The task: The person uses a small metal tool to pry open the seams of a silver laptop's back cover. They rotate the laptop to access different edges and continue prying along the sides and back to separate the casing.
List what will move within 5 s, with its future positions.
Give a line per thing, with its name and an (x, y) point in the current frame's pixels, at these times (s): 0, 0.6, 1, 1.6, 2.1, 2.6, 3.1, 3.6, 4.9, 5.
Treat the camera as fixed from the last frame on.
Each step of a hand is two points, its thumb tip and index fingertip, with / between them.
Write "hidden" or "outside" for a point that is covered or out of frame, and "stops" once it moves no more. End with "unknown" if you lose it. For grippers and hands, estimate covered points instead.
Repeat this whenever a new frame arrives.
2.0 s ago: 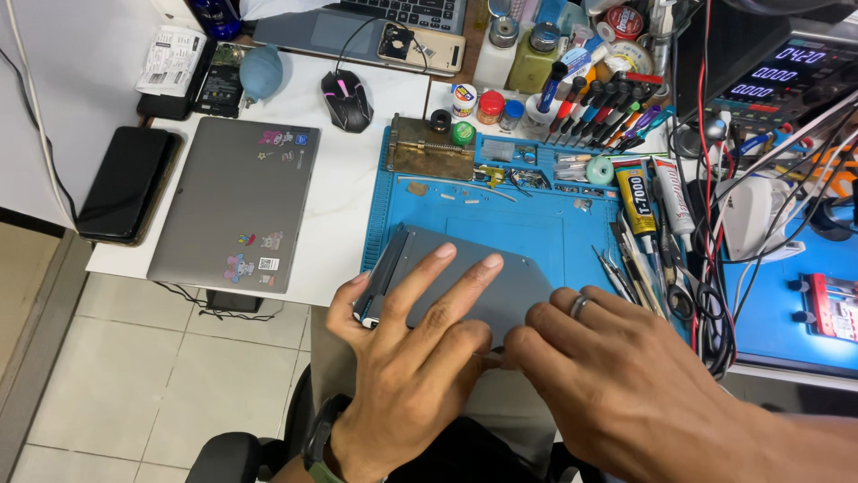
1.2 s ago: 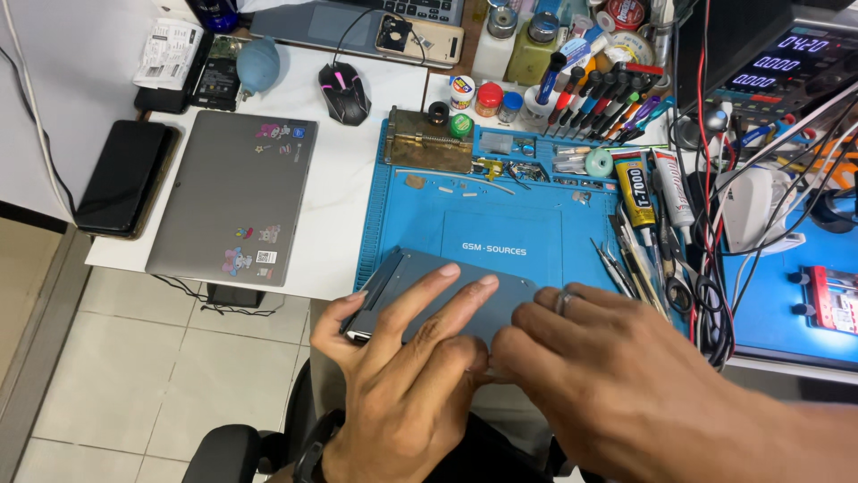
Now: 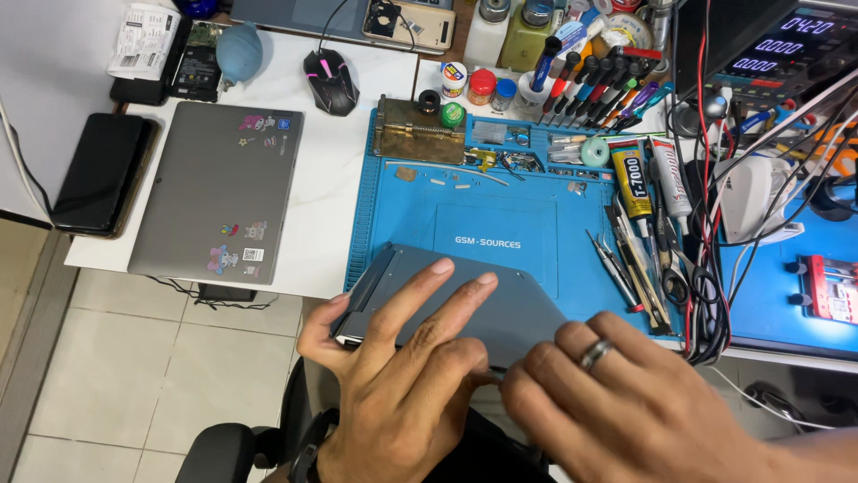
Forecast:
small flat metal pry tool: (493, 374) hidden hidden (545, 377) (551, 375) (558, 373) hidden hidden (623, 298) (622, 293)
left hand: (443, 346)/(472, 380) (483, 346)/(490, 383) (494, 345)/(510, 373) (500, 347)/(515, 376) (499, 357)/(526, 375) (513, 344)/(519, 378) (515, 348)/(526, 376) (510, 342)/(524, 377) (512, 341)/(508, 385) (513, 343)/(507, 383)
right hand: (521, 387)/(540, 388) (534, 375)/(572, 379) (577, 365)/(570, 384) (582, 391)/(592, 392) (542, 373)/(583, 379) (584, 369)/(577, 374) (562, 382)/(573, 381) (566, 380)/(586, 399) (640, 311)/(605, 291) (622, 301)/(601, 297)

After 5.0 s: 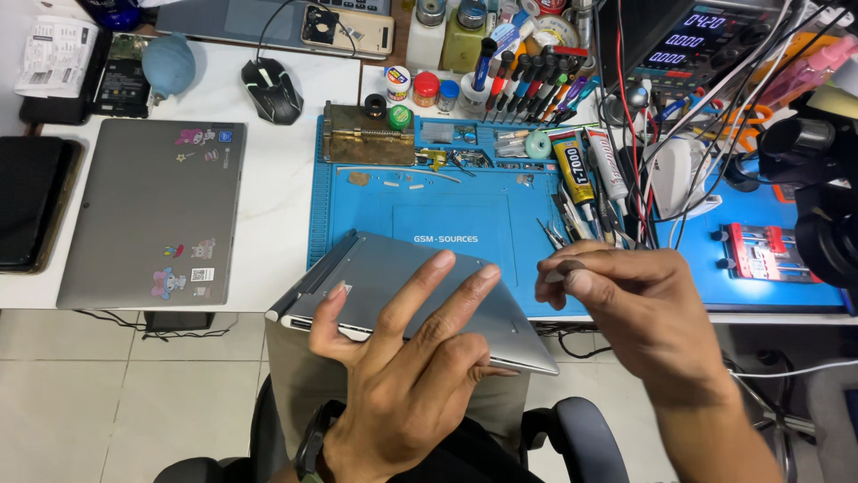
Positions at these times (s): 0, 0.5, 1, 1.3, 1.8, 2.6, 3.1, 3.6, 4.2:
small flat metal pry tool: (567, 270) (571, 284) (575, 310) (585, 314) (539, 364) (536, 370) (538, 374) (535, 386) (615, 402)
left hand: (471, 327)/(468, 366) (440, 327)/(451, 353) (468, 325)/(473, 354) (477, 329)/(483, 358) (475, 334)/(480, 363) (477, 339)/(482, 365) (509, 357)/(505, 371) (494, 337)/(499, 371) (524, 361)/(503, 379)
right hand: (568, 278)/(550, 277) (564, 294)/(580, 282) (592, 285)/(592, 333) (577, 306)/(600, 312) (561, 362)/(554, 355) (571, 385)/(548, 366) (565, 383)/(549, 364) (549, 386)/(548, 375) (634, 396)/(610, 390)

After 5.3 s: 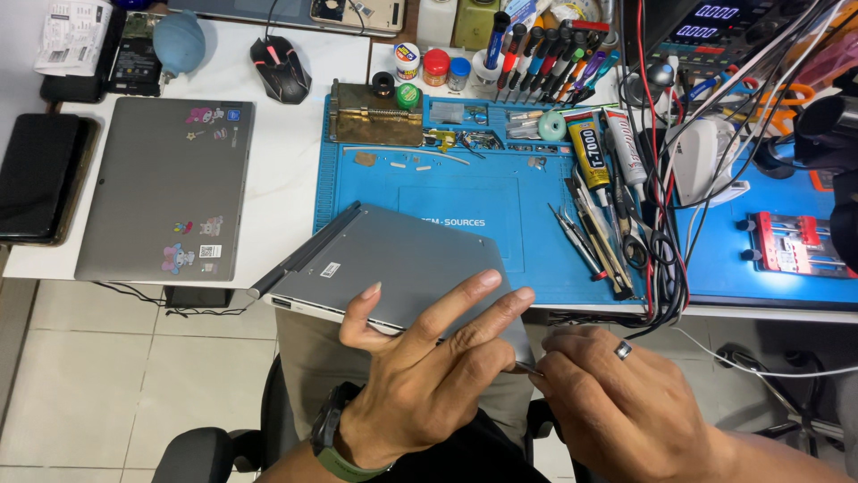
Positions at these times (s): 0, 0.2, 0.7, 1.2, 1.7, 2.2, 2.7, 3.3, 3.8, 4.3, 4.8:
silver laptop base: (404, 279) (396, 281) (395, 280) (401, 275) (382, 277) (382, 273) (386, 241) (397, 211) (406, 212) (403, 229) (388, 255)
small flat metal pry tool: (531, 370) (532, 370) (530, 362) (520, 357) (524, 410) (520, 377) (530, 328) hidden hidden (565, 333) (498, 366)
left hand: (506, 348)/(495, 361) (511, 346)/(504, 353) (504, 346)/(501, 353) (488, 340)/(489, 359) (447, 398)/(454, 395) (460, 364)/(480, 370) (504, 299)/(495, 326) (497, 267)/(513, 286) (506, 263)/(513, 293) (492, 311)/(471, 344) (456, 343)/(434, 381)
right hand: (553, 373)/(549, 365) (547, 371)/(546, 370) (575, 368)/(545, 353) (533, 368)/(546, 378) (536, 404)/(541, 401) (540, 376)/(543, 379) (547, 344)/(529, 331) (567, 347)/(560, 347) (559, 331)/(558, 324) (580, 337)/(568, 334) (518, 355)/(502, 353)

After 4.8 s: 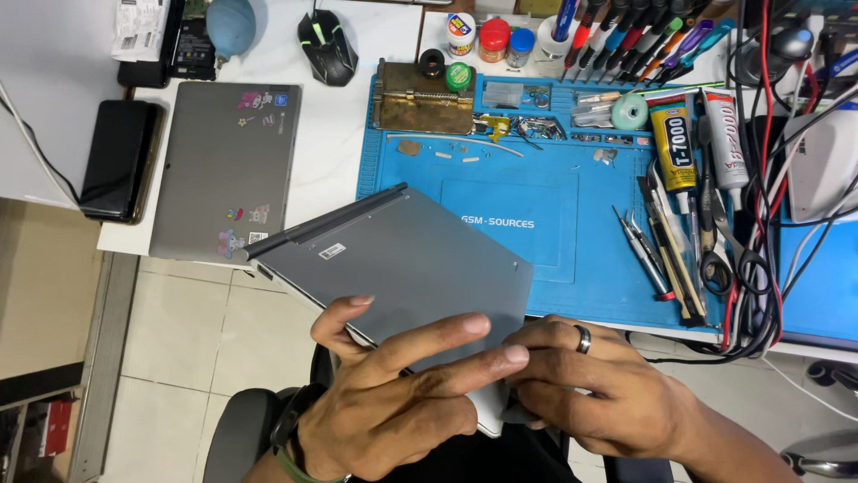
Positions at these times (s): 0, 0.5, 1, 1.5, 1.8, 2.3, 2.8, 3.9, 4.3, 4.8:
silver laptop base: (406, 291) (399, 295) (395, 296) (396, 293) (397, 294) (409, 274) (437, 251) (436, 257) (434, 259) (441, 264)
small flat metal pry tool: (520, 416) (522, 425) (512, 433) hidden hidden hidden hidden hidden hidden hidden
left hand: (466, 408)/(444, 433) (468, 397)/(446, 428) (468, 396)/(459, 424) (485, 394)/(505, 400) (496, 395)/(519, 394) (531, 372)/(547, 350) (541, 351)/(522, 369) (540, 354)/(518, 380) stops
right hand: (543, 411)/(527, 399) (541, 428)/(528, 409) (546, 458)/(532, 434) (545, 427)/(545, 428) (550, 415)/(554, 398) (557, 383)/(560, 366) (575, 372)/(557, 360) (602, 384)/(549, 350) (561, 371)/(549, 355) (593, 370)/(542, 343)

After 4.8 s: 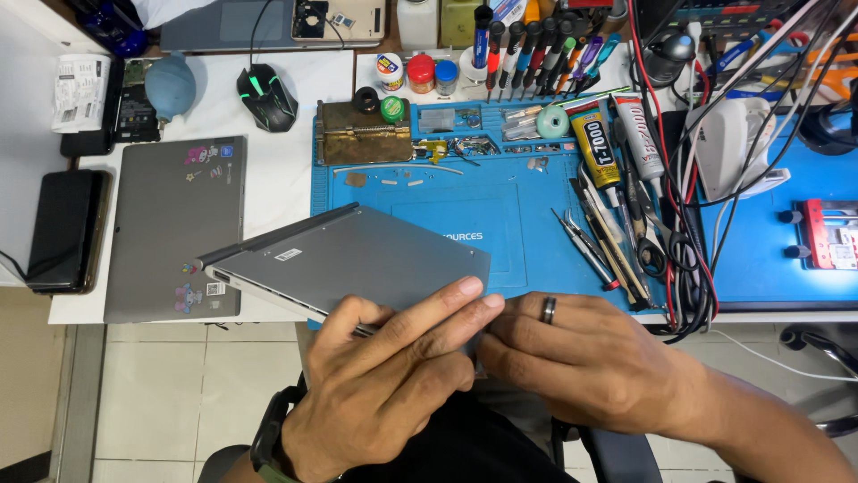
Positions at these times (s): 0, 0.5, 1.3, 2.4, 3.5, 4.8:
silver laptop base: (365, 282) (366, 280) (363, 270) (362, 265) (309, 356) (362, 331)
left hand: (459, 354)/(454, 378) (466, 361)/(460, 381) (454, 356)/(444, 385) (445, 366)/(445, 386) (310, 397)/(245, 437) (313, 367)/(294, 386)
right hand: (516, 359)/(475, 343) (494, 360)/(496, 350) (527, 357)/(490, 347) (501, 366)/(495, 341) (380, 363)/(383, 361) (368, 350)/(361, 371)

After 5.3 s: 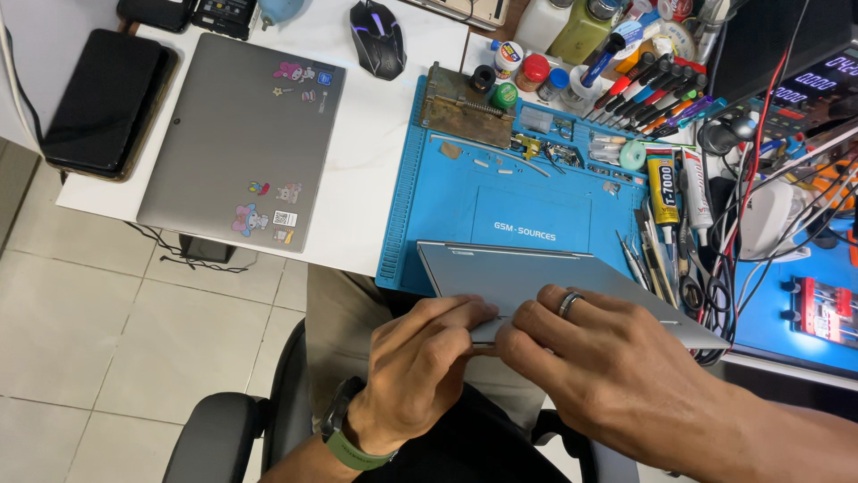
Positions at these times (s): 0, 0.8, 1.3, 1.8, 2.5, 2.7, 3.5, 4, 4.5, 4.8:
silver laptop base: (550, 295) (554, 295) (557, 292) (546, 283) (569, 273) (569, 276) (562, 280) (567, 287) stops
left hand: (470, 326)/(469, 334) (466, 316)/(463, 339) (456, 316)/(465, 321) (462, 308)/(464, 313) (478, 288)/(485, 310) (483, 293)/(489, 312) (464, 292)/(477, 305) (468, 297)/(475, 313) stops
right hand: (533, 334)/(520, 348) (523, 349)/(524, 353) (520, 359)/(520, 342) (516, 325)/(506, 336) (533, 333)/(511, 311) (551, 332)/(508, 312) (527, 323)/(506, 306) (529, 332)/(508, 311) (540, 312)/(515, 330) (530, 338)/(515, 321)

